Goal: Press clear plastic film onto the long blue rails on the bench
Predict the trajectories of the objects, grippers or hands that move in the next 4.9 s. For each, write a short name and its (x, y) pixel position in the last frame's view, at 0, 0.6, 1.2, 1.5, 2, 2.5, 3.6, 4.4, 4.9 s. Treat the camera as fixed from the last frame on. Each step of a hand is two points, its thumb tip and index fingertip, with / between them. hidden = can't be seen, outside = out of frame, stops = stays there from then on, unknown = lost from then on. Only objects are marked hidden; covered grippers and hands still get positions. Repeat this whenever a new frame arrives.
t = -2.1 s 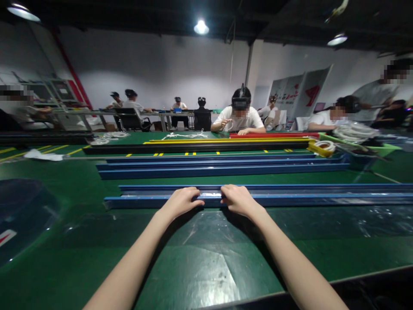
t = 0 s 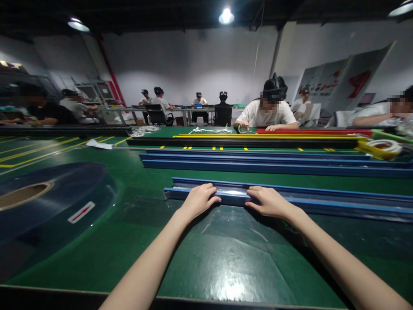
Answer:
long blue channel rail: (300, 201) (300, 201) (293, 201) (291, 200) (289, 200) (290, 199) (332, 201) (304, 195) (275, 185)
left hand: (221, 198)/(215, 197) (193, 177)/(193, 179) (181, 178)/(186, 180) (174, 179)/(179, 179) (175, 180)/(180, 179) (175, 179)/(180, 179) (251, 199)/(244, 197) (231, 191)/(226, 191) (205, 184)/(200, 184)
right hand: (247, 204)/(247, 200) (233, 203)/(236, 200) (217, 205)/(219, 199) (207, 204)/(208, 197) (191, 205)/(187, 193) (180, 204)/(177, 191) (292, 202)/(296, 201) (267, 195)/(273, 195) (227, 186)/(231, 182)

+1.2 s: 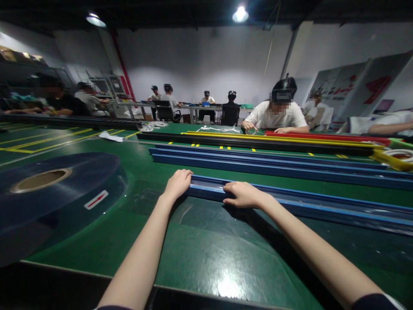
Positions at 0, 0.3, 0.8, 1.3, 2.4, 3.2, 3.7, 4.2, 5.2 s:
long blue channel rail: (303, 205) (301, 204) (299, 204) (300, 203) (345, 209) (314, 200) (284, 188) (284, 189) (260, 181)
left hand: (190, 174)/(193, 176) (183, 175)/(187, 175) (183, 175)/(188, 175) (183, 175)/(188, 175) (260, 200)/(252, 198) (240, 191)/(234, 191) (213, 181)/(208, 181) (247, 186)/(245, 185) (232, 178)/(229, 177)
right hand: (225, 203)/(227, 198) (215, 202)/(216, 195) (199, 201)/(195, 189) (188, 199)/(185, 187) (302, 207)/(306, 206) (276, 197)/(282, 198) (236, 185)/(239, 182) (268, 189)/(269, 187) (268, 181)/(270, 181)

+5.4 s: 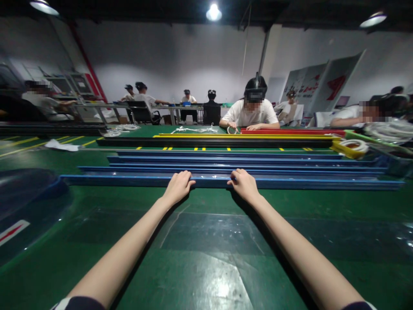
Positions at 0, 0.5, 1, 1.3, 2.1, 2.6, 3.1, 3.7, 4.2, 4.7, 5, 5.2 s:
long blue channel rail: (226, 180) (219, 176) (214, 173) (210, 171) (214, 171) stops
long blue channel rail: (231, 156) (231, 156) (231, 156) (231, 156) (231, 156) (225, 156) (226, 156) (227, 156) (226, 155) (225, 148) (226, 149) (227, 154)
left hand: (194, 181)/(192, 181) (189, 177)/(188, 178) (184, 174)/(183, 174) (181, 171)/(180, 172) (190, 151)/(190, 154) (193, 154)/(193, 157) (194, 152)/(195, 155) (196, 152)/(194, 154) (195, 150)/(194, 153) (193, 145)/(192, 146) (191, 144)/(190, 147) (192, 147)/(191, 150)
right hand: (229, 181)/(231, 180) (224, 177)/(225, 177) (216, 174)/(218, 173) (212, 171)/(213, 170) (232, 153)/(233, 154) (236, 154)/(235, 156) (232, 155)/(234, 157) (234, 151)/(235, 154) (232, 152)/(235, 153) (234, 147)/(236, 148) (236, 145)/(239, 146) (245, 149)/(248, 149)

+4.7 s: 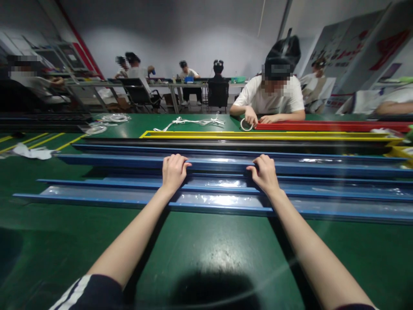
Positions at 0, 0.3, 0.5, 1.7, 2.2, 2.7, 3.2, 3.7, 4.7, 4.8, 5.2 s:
long blue channel rail: (236, 162) (236, 169) (240, 188) (241, 241) (230, 235) (216, 235) (204, 234) (180, 233) (155, 236) (152, 237) (131, 244)
left hand: (189, 163)/(188, 164) (184, 169)/(183, 170) (182, 187)/(181, 188) (189, 236)/(190, 238) (177, 231)/(177, 232) (185, 238)/(188, 231) (180, 231)/(181, 232) (151, 229)/(152, 230) (211, 239)/(210, 231) (214, 238)/(213, 231) (189, 232)/(189, 230)
right hand: (249, 165)/(252, 166) (255, 170)/(258, 171) (273, 190)/(277, 190) (281, 248)/(285, 245) (261, 240)/(266, 240) (213, 236)/(221, 238) (194, 234)/(199, 232) (220, 240)/(221, 229) (240, 232)/(243, 236) (234, 232)/(237, 235) (207, 232)/(210, 232)

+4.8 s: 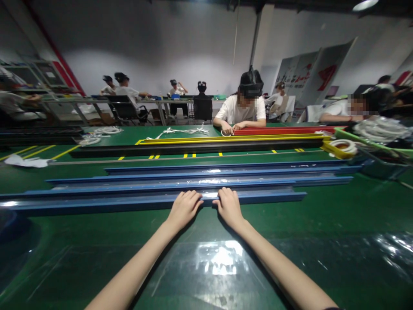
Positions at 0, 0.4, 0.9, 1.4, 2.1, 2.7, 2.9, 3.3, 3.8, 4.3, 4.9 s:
long blue channel rail: (158, 201) (144, 204) (139, 204) (140, 205) (148, 209) (152, 214) (153, 211) (152, 211) (153, 211) (152, 210) (147, 211)
left hand: (201, 201)/(201, 199) (184, 201)/(184, 202) (179, 202)/(179, 203) (202, 202)/(200, 200) (220, 200)/(217, 198) (237, 204)/(237, 195) stops
right hand: (215, 198)/(218, 200) (196, 200)/(199, 200) (200, 207)/(197, 201) (268, 187)/(264, 188) (283, 188)/(275, 191) (281, 192)/(277, 195) (280, 192)/(276, 195) (279, 192)/(276, 193) (279, 191)/(276, 193) (276, 191)/(273, 192) (263, 234)/(264, 226)

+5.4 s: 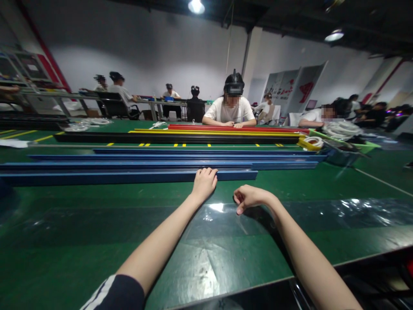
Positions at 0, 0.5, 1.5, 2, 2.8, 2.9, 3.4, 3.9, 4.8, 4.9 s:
clear plastic film strip: (213, 219) (213, 207) (200, 173) (191, 168) (188, 175) stops
left hand: (217, 176)/(218, 172) (215, 176)/(217, 176) (189, 158)/(192, 159) (173, 156)/(173, 156) (172, 162)/(163, 163) (172, 162)/(162, 163) (189, 161)/(184, 162) (227, 183)/(227, 173) stops
right hand: (240, 215)/(240, 206) (238, 200)/(238, 201) (234, 176)/(234, 171) (229, 180)/(231, 170) (230, 180)/(231, 170) (230, 180)/(231, 170) (225, 181)/(227, 170) (234, 179)/(236, 168) (231, 182)/(233, 170) (234, 179)/(236, 169)

